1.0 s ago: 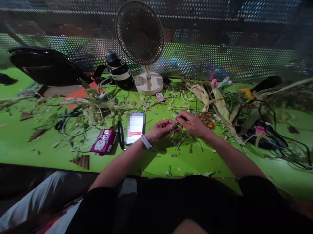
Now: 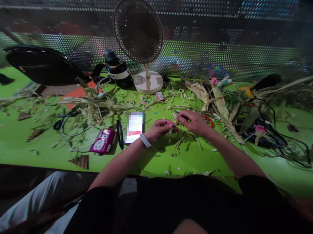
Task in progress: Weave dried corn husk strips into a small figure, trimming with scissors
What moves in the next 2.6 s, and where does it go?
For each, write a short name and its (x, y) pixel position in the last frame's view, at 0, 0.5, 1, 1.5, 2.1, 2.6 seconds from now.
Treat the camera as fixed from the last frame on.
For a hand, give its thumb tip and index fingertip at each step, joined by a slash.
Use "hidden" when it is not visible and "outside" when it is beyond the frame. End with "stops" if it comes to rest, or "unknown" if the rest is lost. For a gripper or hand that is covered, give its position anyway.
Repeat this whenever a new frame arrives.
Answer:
small woven corn husk figure: (176, 122) (175, 120) (175, 119) (176, 119) (180, 119) (192, 115)
left hand: (173, 126)/(173, 125) (175, 125)/(174, 123) (176, 126)/(175, 125) (175, 128)/(175, 121) (180, 142)/(182, 138) (182, 143)/(185, 141)
right hand: (178, 118)/(179, 121) (177, 122)/(178, 119) (179, 119)/(178, 119) (181, 118)/(177, 117) (182, 118)/(182, 120) (194, 112)/(194, 113)

